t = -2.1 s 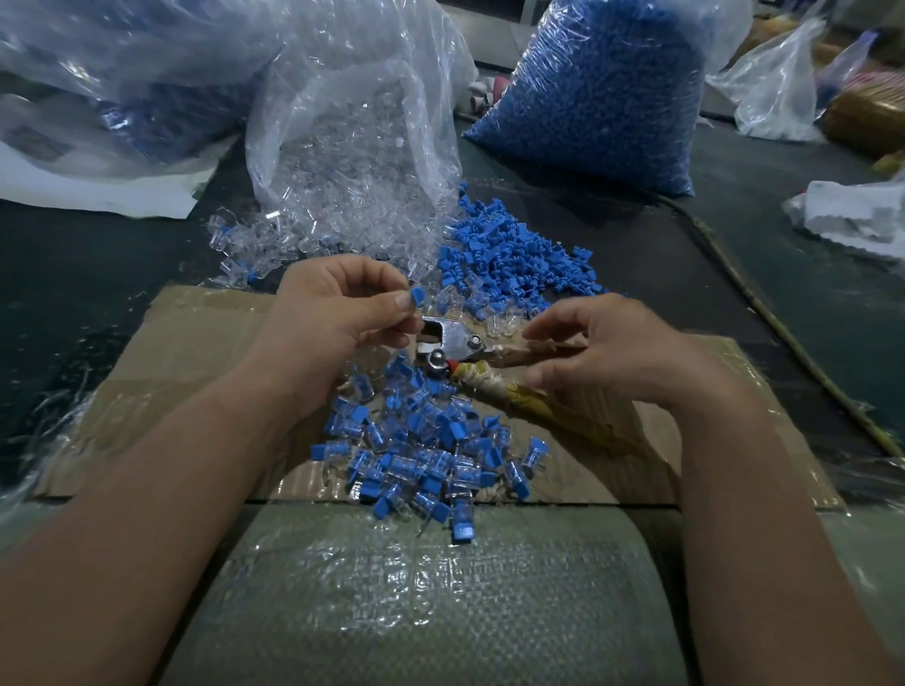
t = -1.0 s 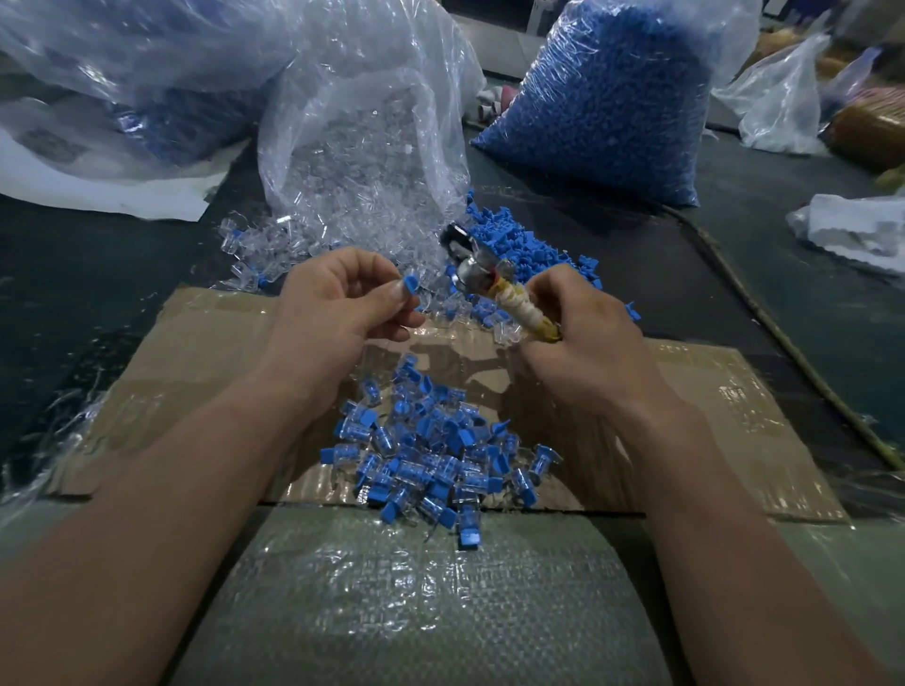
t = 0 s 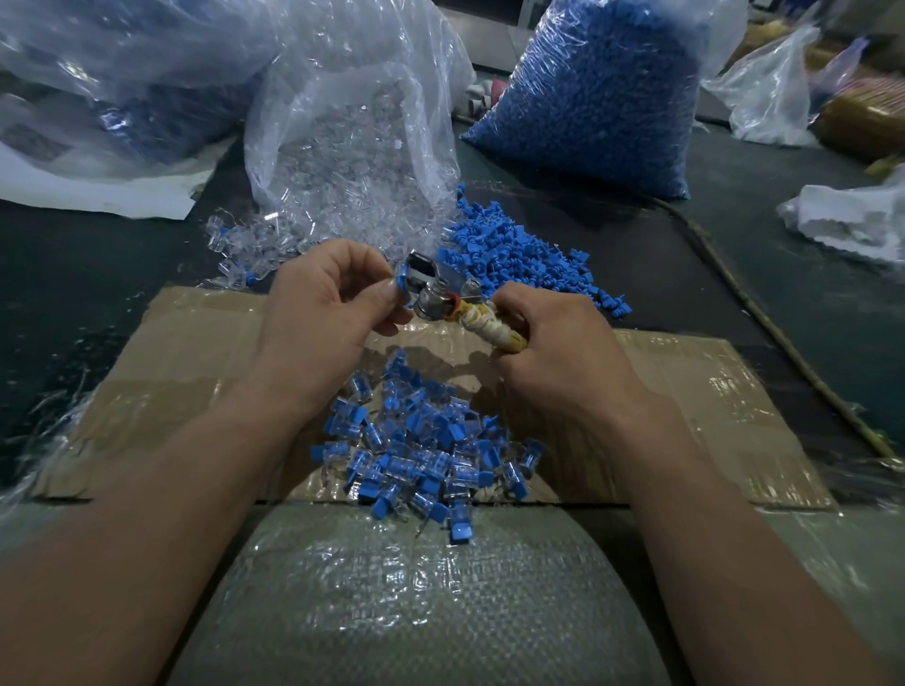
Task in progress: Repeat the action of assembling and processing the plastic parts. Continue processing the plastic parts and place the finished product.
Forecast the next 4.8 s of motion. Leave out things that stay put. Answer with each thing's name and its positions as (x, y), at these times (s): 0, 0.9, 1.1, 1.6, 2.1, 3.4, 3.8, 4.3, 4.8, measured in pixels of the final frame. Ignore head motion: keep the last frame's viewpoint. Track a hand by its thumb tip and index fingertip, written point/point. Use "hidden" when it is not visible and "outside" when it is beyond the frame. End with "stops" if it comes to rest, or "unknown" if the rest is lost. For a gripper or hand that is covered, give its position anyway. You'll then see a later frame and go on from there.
pliers with yellow taped handle: (471, 311) (480, 354) (479, 358) (487, 363) (472, 363) stops
assembled blue and clear plastic part: (402, 281) (435, 334) (441, 392) hidden hidden hidden hidden hidden hidden
clear plastic housing: hidden hidden hidden hidden hidden (371, 283) (384, 279) (415, 296) (428, 312)
small blue plastic insert: hidden hidden hidden hidden hidden hidden (557, 287) (476, 285) (440, 311)
left hand: (392, 285)/(399, 282) (425, 338)/(432, 326) (435, 380)/(445, 364) (306, 264)/(314, 229) (335, 282)/(340, 260) (377, 294)/(394, 266) (393, 294)/(396, 271) (413, 312)/(407, 289) (429, 324)/(430, 312)
right hand: (487, 351)/(488, 333) (473, 398)/(486, 339) (474, 408)/(484, 329) (477, 386)/(494, 332) (503, 320)/(520, 314) (549, 309)/(535, 295) (563, 275)/(544, 267) (454, 297)/(461, 280) (425, 323)/(423, 294)

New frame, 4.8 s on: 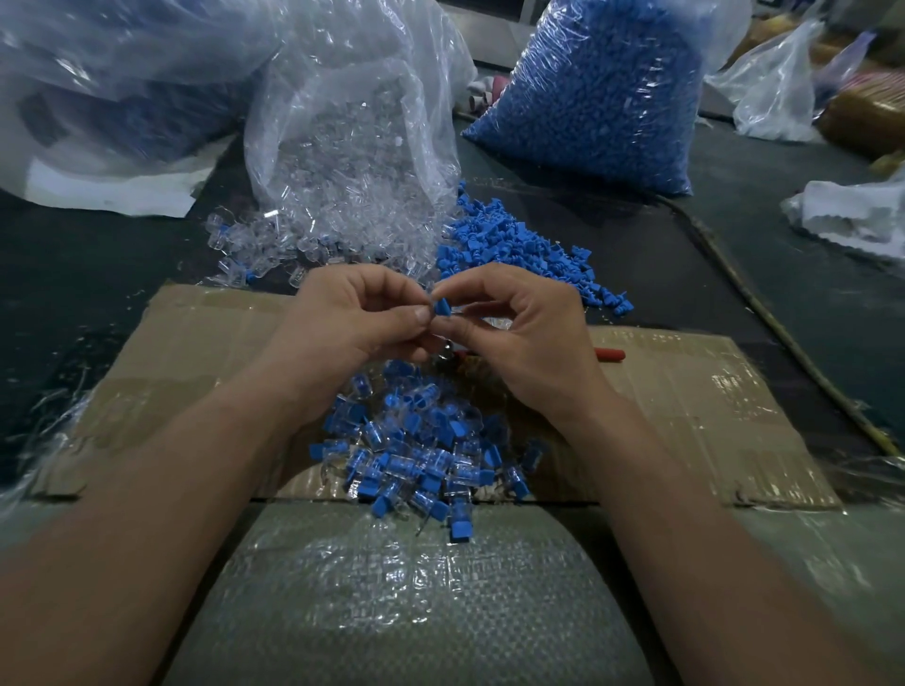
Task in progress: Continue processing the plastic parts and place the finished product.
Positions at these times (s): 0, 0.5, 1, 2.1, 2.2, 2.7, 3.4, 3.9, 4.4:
clear plastic housing: (430, 308) (433, 308) (429, 312) (431, 297) (432, 298) (427, 312) (429, 309) (429, 316) (409, 297)
small blue plastic insert: (443, 307) (442, 311) (437, 314) (440, 302) (441, 302) (436, 315) (441, 309) (436, 318) (409, 291)
left hand: (431, 321)/(432, 309) (429, 317)/(433, 303) (426, 322)/(431, 311) (435, 312)/(433, 297) (436, 311)/(433, 301) (430, 323)/(429, 314) (428, 334)/(428, 307) (432, 330)/(439, 316) (409, 303)/(404, 293)
right hand: (427, 319)/(426, 290) (432, 330)/(426, 287) (430, 328)/(422, 271) (431, 312)/(444, 322) (432, 317)/(442, 324) (424, 330)/(419, 284) (437, 322)/(436, 280) (435, 328)/(432, 288) (505, 336)/(512, 310)

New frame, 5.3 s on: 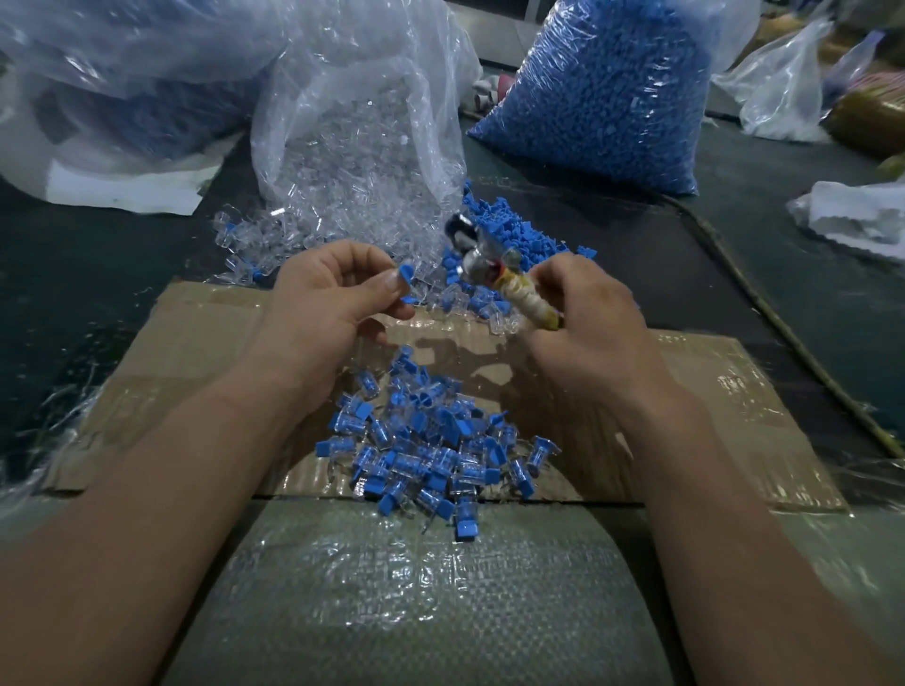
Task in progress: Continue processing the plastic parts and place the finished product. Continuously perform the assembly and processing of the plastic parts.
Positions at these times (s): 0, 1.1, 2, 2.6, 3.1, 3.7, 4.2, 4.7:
pliers with yellow taped handle: (506, 280) (476, 306) (476, 308) (482, 357) (486, 363) stops
clear plastic housing: hidden hidden hidden hidden hidden hidden (350, 291) (370, 264)
left hand: (401, 277)/(400, 273) (403, 275)/(404, 272) (386, 269)/(390, 265) (436, 376)/(430, 361) (374, 292)/(385, 240) (374, 292)/(360, 249) (374, 290)/(364, 284) (386, 278)/(382, 250)
right hand: (525, 322)/(525, 290) (483, 342)/(482, 322) (478, 345)/(474, 308) (469, 406)/(478, 345) (473, 398)/(484, 323) (481, 390)/(487, 319) (483, 389)/(489, 320) (565, 280)/(565, 285)

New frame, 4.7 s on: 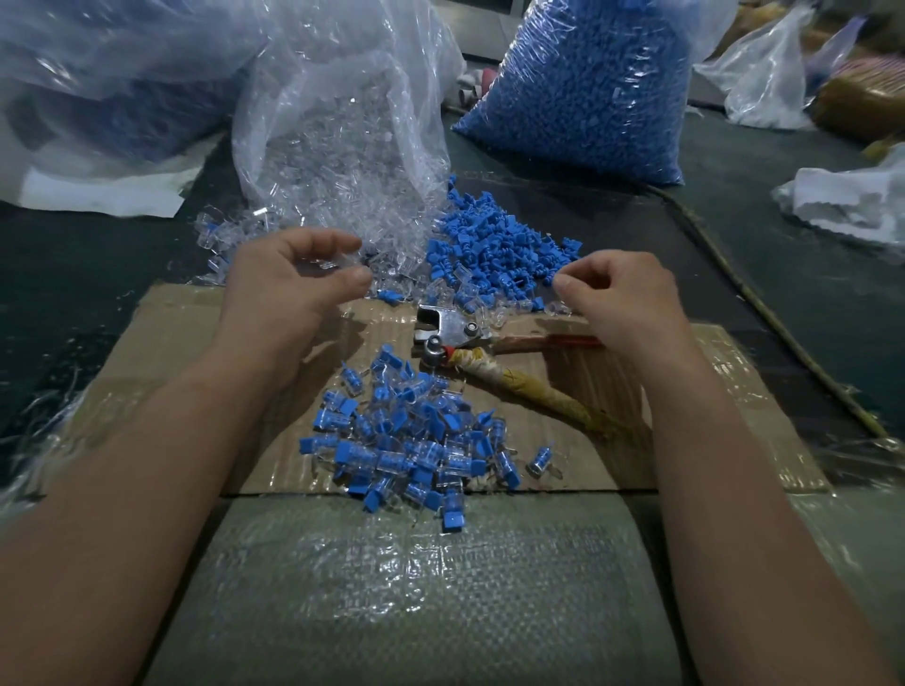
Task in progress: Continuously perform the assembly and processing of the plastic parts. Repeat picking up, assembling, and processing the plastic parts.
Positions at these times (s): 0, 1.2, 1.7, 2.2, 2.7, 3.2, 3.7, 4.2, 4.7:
clear plastic housing: (353, 262) (384, 278) (411, 294) (422, 300) (416, 291) (421, 295) (420, 304) (402, 286) (397, 283)
small blue plastic insert: hidden (536, 291) (480, 278) (432, 300) (423, 288) (431, 295) (427, 306) (402, 280) (395, 278)
left hand: (370, 275)/(365, 247) (386, 280)/(384, 274) (409, 301)/(405, 285) (426, 310)/(426, 291) (426, 301)/(421, 284) (422, 307)/(420, 288) (421, 312)/(419, 300) (395, 289)/(394, 283) (389, 287)/(387, 280)
right hand: (549, 273)/(549, 277) (544, 286)/(528, 275) (470, 280)/(482, 270) (435, 301)/(441, 297) (418, 294)/(412, 260) (423, 308)/(423, 251) (422, 313)/(420, 274) (510, 332)/(522, 307) (494, 380)/(497, 347)

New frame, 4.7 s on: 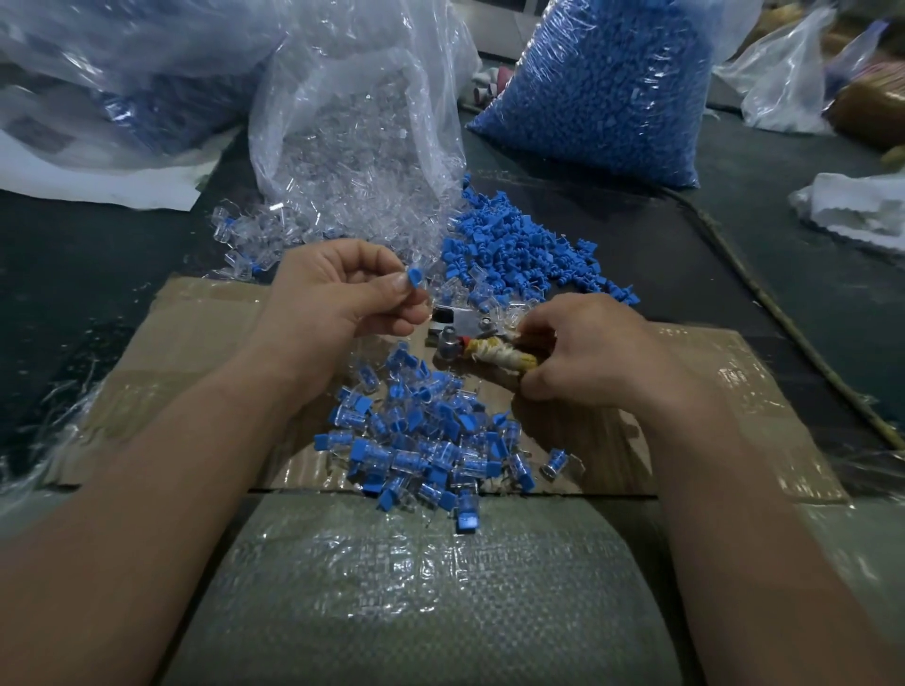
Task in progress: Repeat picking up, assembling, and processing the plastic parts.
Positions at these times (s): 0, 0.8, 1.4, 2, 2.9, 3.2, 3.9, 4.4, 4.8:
pliers with yellow taped handle: (491, 345) (486, 293) (482, 303) (482, 311) (478, 353) stops
clear plastic housing: (416, 281) (418, 271) (421, 275) (393, 253) hidden hidden hidden hidden hidden
small blue plastic insert: (414, 276) (415, 267) (415, 274) (390, 247) hidden hidden hidden hidden hidden
clear plastic housing: hidden hidden hidden hidden hidden hidden (369, 266) (386, 268) (400, 282)
left hand: (408, 285)/(406, 278) (405, 274)/(409, 264) (405, 276)/(408, 269) (384, 256)/(385, 248) (356, 265)/(359, 240) (363, 286)/(355, 245) (381, 275)/(392, 250) (382, 272)/(397, 258) (392, 281)/(400, 279)
right hand: (509, 381)/(513, 348) (505, 336)/(503, 295) (498, 344)/(502, 324) (500, 351)/(483, 305) (477, 398)/(478, 311) (484, 339)/(492, 308) (563, 280)/(550, 269) (546, 301)/(525, 289) (527, 301)/(524, 302)

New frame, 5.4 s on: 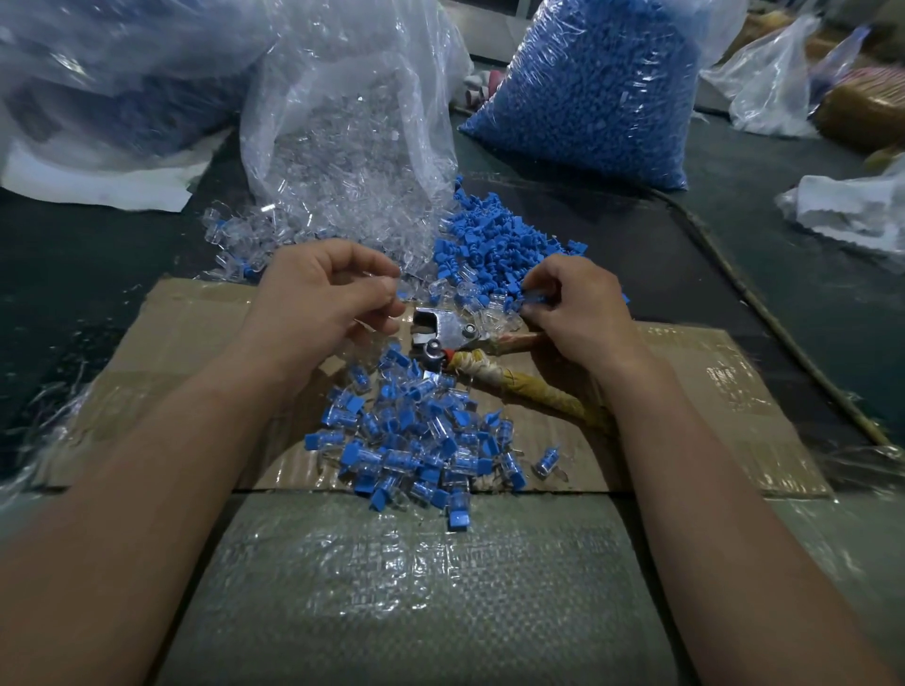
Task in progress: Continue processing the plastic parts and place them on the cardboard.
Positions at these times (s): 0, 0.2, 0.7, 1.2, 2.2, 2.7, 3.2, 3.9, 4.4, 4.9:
pliers with yellow taped handle: (481, 358) (481, 358) (481, 358) (481, 358) (481, 358) (481, 358) (481, 358) (474, 334) (471, 287) (461, 290)
clear plastic housing: (400, 286) (403, 283) (412, 287) (424, 294) (431, 306) (430, 311) (410, 288) (408, 286) (404, 267) (405, 263)
small blue plastic insert: (533, 297) (551, 276) (470, 268) (432, 294) (441, 306) (439, 314) (410, 282) (406, 280) (400, 263) (400, 260)
left hand: (393, 282)/(399, 273) (393, 284)/(399, 274) (411, 289)/(405, 280) (429, 300)/(425, 286) (434, 318)/(436, 298) (435, 321)/(431, 306) (405, 290)/(405, 283) (399, 287)/(402, 280) (391, 268)/(394, 259) (396, 268)/(398, 259)
right hand: (521, 302)/(521, 282) (525, 282)/(532, 269) (458, 278)/(456, 253) (434, 302)/(437, 290) (437, 312)/(435, 279) (428, 322)/(429, 289) (501, 362)/(507, 324) (506, 351)/(499, 339) (491, 328)/(489, 295) (473, 333)/(481, 304)

